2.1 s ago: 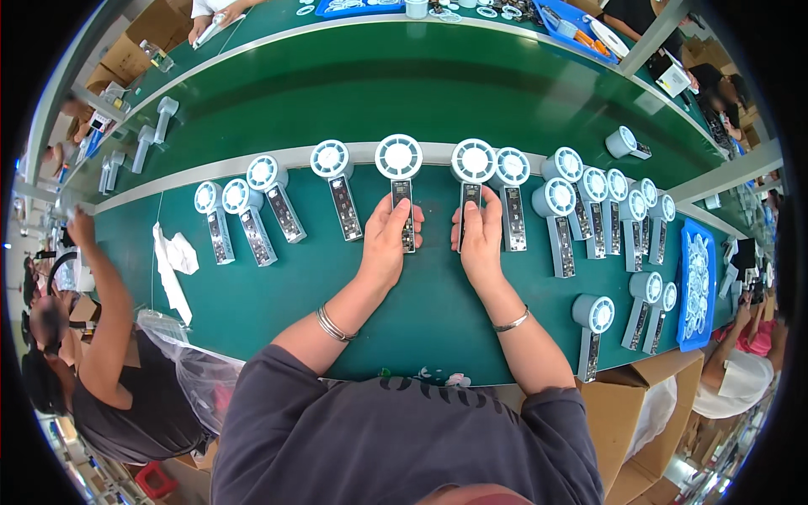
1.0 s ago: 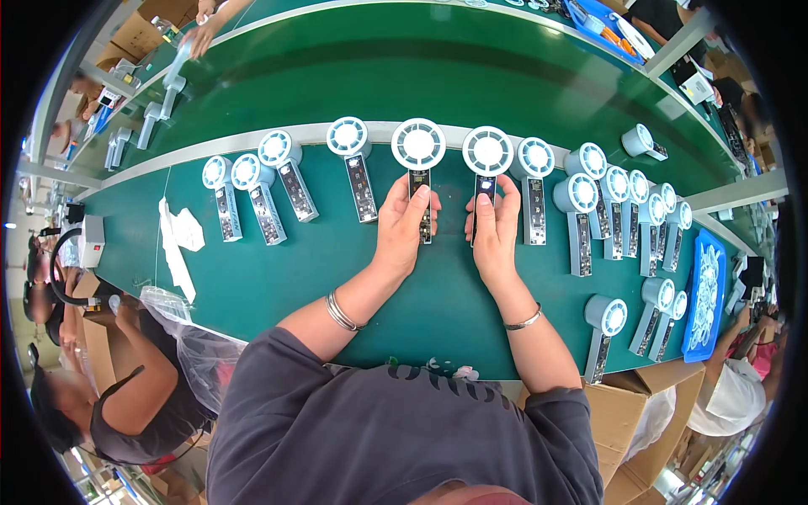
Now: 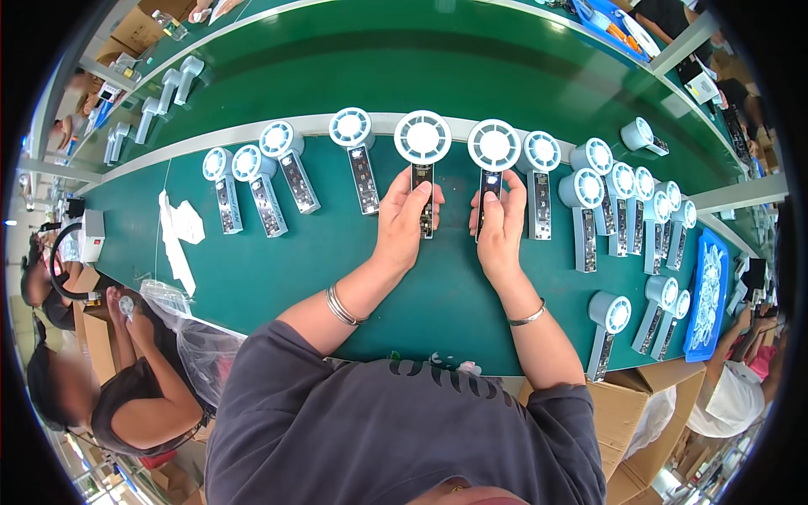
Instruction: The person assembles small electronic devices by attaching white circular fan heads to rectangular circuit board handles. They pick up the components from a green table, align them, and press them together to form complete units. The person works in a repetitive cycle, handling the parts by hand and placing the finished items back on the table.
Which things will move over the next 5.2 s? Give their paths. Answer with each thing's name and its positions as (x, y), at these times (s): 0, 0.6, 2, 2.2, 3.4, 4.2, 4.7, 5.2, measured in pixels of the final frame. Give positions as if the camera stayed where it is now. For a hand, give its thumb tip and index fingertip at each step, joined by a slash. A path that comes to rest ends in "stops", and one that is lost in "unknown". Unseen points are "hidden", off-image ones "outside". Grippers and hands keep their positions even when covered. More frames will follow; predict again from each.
left hand: (427, 185)/(431, 166) (424, 183)/(431, 182) stops

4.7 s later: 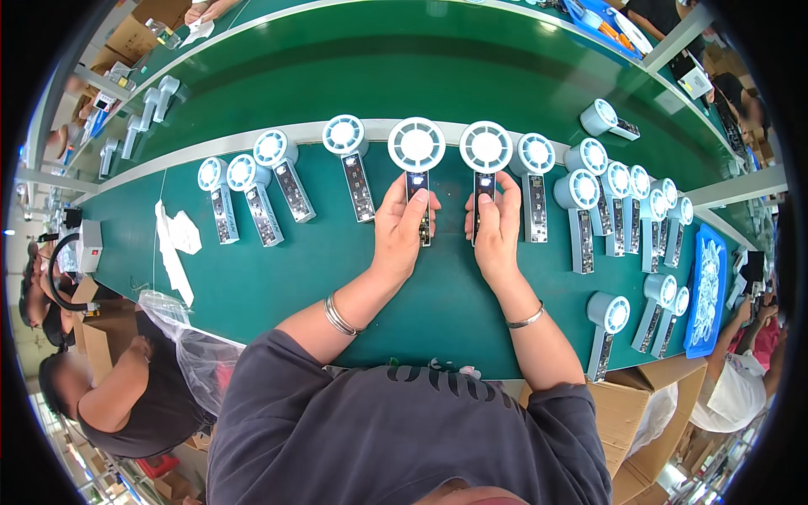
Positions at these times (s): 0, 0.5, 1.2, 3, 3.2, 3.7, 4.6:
light blue handheld fan: (485, 170) (485, 170) (483, 170) (464, 145) stops
light blue handheld fan: (252, 194) (252, 194) (252, 194) (242, 193) (279, 254) (306, 324) (310, 340)
light blue handheld fan: (283, 169) (283, 169) (283, 169) (279, 156) (375, 265) (521, 360) (508, 352)
right hand: (485, 195)/(490, 175) (484, 194)/(489, 173) (483, 193)/(487, 174) (291, 192)/(311, 172) (406, 307)/(404, 264) (522, 396)/(533, 354) (514, 385)/(530, 347)

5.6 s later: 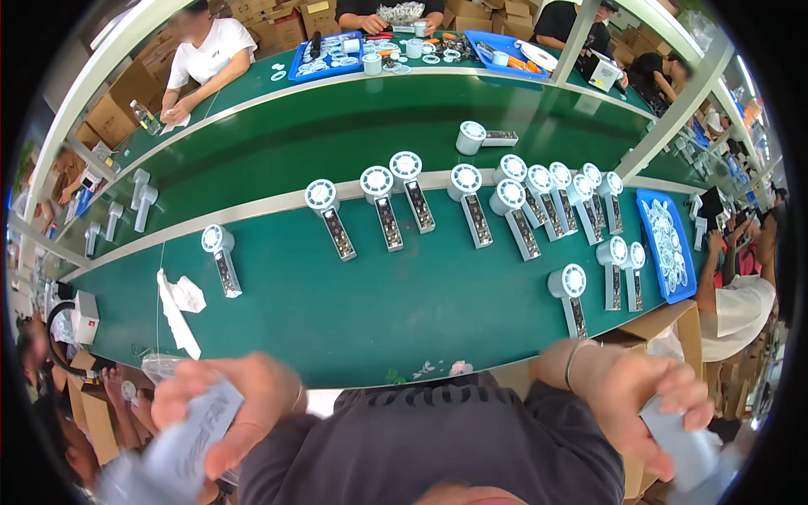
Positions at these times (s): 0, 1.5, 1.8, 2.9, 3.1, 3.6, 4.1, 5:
light blue handheld fan: (170, 454) (185, 406) (165, 372) (275, 115) (269, 113) (293, 110) (280, 119) (280, 119)
light blue handheld fan: (692, 452) (674, 290) (691, 318) (338, 61) (345, 68) (355, 85) (344, 103) (344, 103)
light blue handheld fan: (481, 138) (481, 138) (481, 138) (481, 138) (481, 138) (481, 138) (437, 131) (493, 284)
left hand: (206, 462)/(185, 420) (202, 406)/(185, 365) (216, 331)/(208, 318) (277, 132)/(278, 128) (284, 128)/(275, 124) (297, 125)/(293, 131) (290, 146)/(277, 136) (340, 221)/(325, 228)
right hand: (659, 472)/(690, 433) (614, 334)/(634, 288) (622, 293)/(626, 242) (395, 82)/(395, 92) (375, 100)/(385, 102) (369, 112)/(384, 104) (465, 139)/(463, 131) (502, 281)/(519, 267)

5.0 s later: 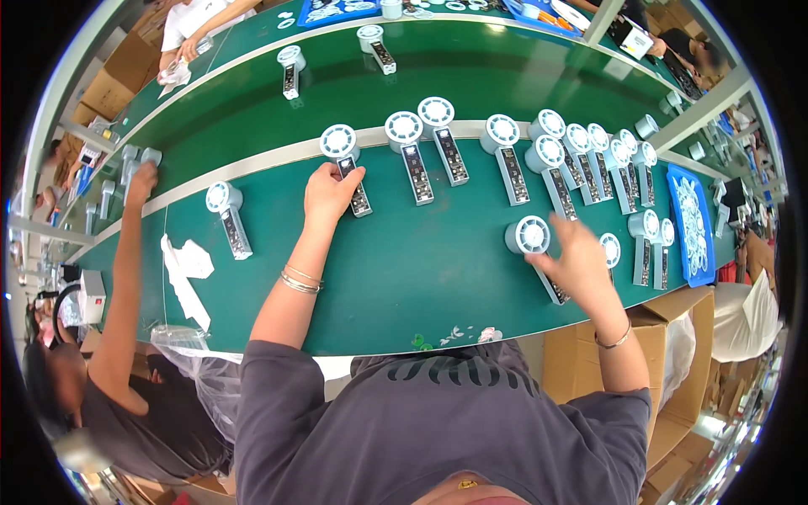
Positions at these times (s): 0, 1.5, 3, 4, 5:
light blue handheld fan: (409, 150) (497, 272) (737, 360) (749, 293) (727, 174)
light blue handheld fan: (343, 160) (291, 282) (209, 373) (168, 335) (257, 146)
left hand: (361, 171)/(344, 178) (297, 335)/(289, 292) (261, 373)/(232, 359) (228, 407)/(197, 356) (290, 211)/(279, 163)
right hand: (538, 244)/(557, 230) (499, 323)/(496, 269) (650, 400)/(661, 358) (662, 380)/(697, 319) (680, 252)/(623, 173)

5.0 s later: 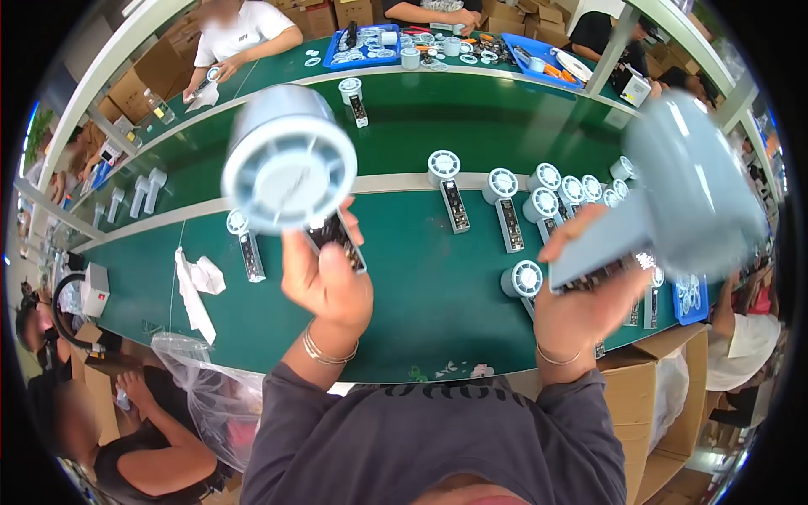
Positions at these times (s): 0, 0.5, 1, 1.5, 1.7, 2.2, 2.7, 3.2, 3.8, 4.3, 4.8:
light blue handheld fan: (669, 208) (598, 96) (496, 76) (447, 90) (447, 89) (421, 97) stops
light blue handheld fan: (448, 186) (448, 186) (448, 186) (448, 186) (448, 186) (459, 179) (425, 244) (497, 318) (562, 276) (711, 444) (486, 285)
light blue handheld fan: (300, 183) (354, 100) (384, 83) (387, 92) (383, 89) (352, 97) stops
light blue handheld fan: (245, 241) (245, 241) (245, 241) (245, 241) (245, 241) (245, 241) (257, 237) (333, 337) (312, 329) (153, 438) (345, 310)
left hand: (323, 241)/(313, 199) (322, 129)/(337, 119) (399, 108)/(395, 104) (390, 106)/(382, 114) (393, 99)/(377, 105) (239, 241)/(220, 240) (268, 263)/(263, 259) (321, 374)/(319, 338) (309, 375)/(301, 330) (236, 388)/(200, 390) (328, 346)/(322, 311)
right hand: (642, 278)/(597, 219) (555, 134)/(553, 104) (472, 99)/(478, 107) (444, 107)/(454, 109) (443, 103)/(453, 104) (453, 223)/(476, 210) (458, 284)/(460, 263) (509, 363)/(508, 341) (525, 342)/(529, 316) (647, 432)/(679, 388) (499, 334)/(504, 323)

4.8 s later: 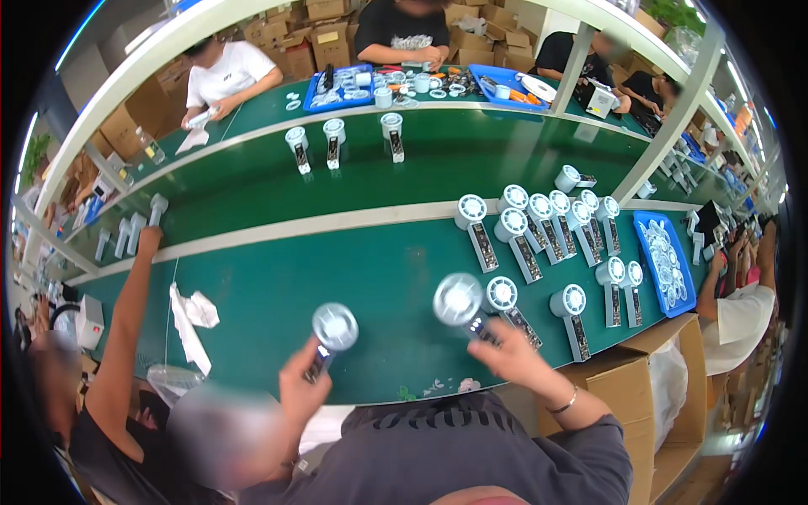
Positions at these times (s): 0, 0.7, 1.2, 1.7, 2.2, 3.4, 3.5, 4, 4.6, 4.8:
light blue handheld fan: (465, 307) (653, 371) (443, 318) (653, 446) (677, 297) (471, 123) (467, 121) (459, 126) (464, 132) (464, 132)
light blue handheld fan: (331, 336) (205, 332) (340, 333) (195, 449) (231, 396) (379, 149) (389, 147) (404, 129) (364, 136) (364, 136)
left hand: (316, 370)/(309, 336) (310, 345)/(285, 336) (322, 365)/(322, 329) (240, 421)/(206, 399) (306, 314)/(289, 307) (383, 168)/(377, 160) (398, 167)/(388, 158) (408, 141)/(399, 147) (478, 244)/(455, 246) (488, 243)/(464, 242)
right hand: (477, 347)/(482, 337) (575, 349)/(582, 286) (455, 350)/(460, 352) (610, 373)/(641, 304) (600, 341)/(622, 252) (471, 139)/(477, 156) (464, 143)/(474, 154) (460, 140)/(467, 144) (525, 310)/(542, 292) (513, 341)/(525, 325)

